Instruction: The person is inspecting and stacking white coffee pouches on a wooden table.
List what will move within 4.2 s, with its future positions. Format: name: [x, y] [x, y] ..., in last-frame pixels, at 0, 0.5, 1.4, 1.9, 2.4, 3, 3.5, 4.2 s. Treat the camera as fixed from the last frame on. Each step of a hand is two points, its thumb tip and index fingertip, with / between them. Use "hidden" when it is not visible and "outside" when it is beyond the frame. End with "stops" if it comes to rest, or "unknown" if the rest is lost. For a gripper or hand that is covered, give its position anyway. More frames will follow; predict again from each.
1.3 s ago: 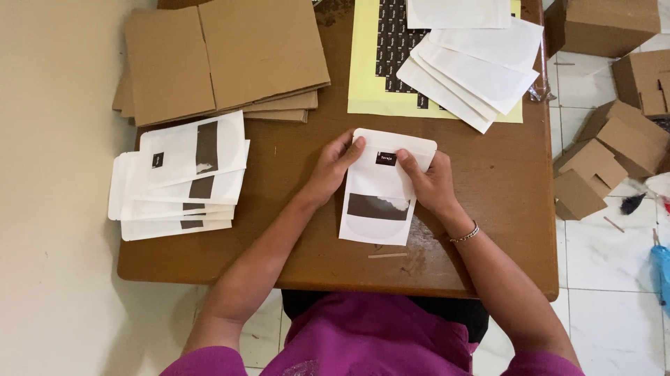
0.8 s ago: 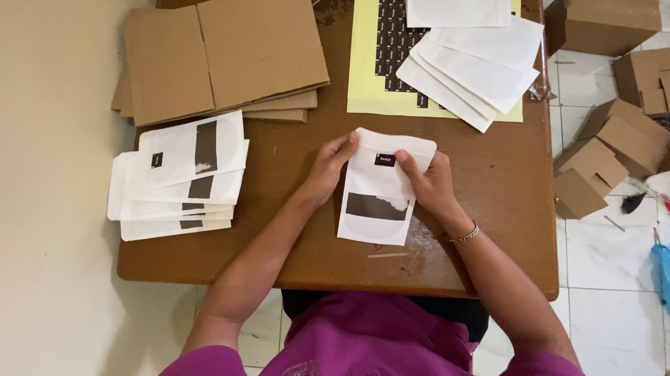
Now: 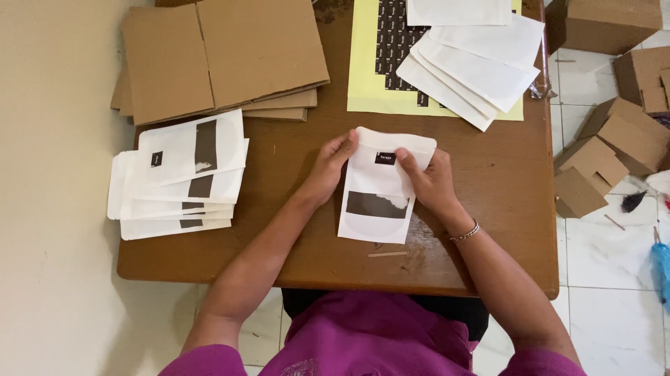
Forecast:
left hand: [358, 131]/[374, 141] [354, 131]/[365, 141] [356, 127]/[367, 137] [353, 131]/[363, 137] [355, 129]/[364, 144] [354, 132]/[364, 140] [370, 141]/[374, 155] [365, 132]/[369, 147]
right hand: [399, 150]/[410, 173] [400, 148]/[408, 171] [403, 146]/[407, 169] [403, 146]/[408, 168] [402, 148]/[408, 169] [411, 146]/[410, 170] [424, 143]/[408, 152] [421, 137]/[400, 125]

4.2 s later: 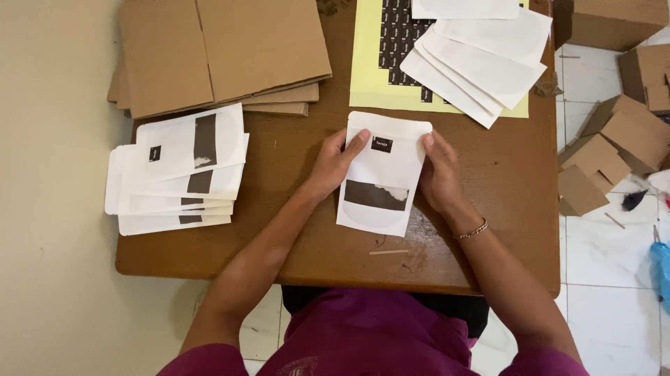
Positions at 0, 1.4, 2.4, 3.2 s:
right hand: [425, 133]/[404, 121] [420, 137]/[400, 135] [400, 142]/[387, 143] [407, 144]/[388, 147]

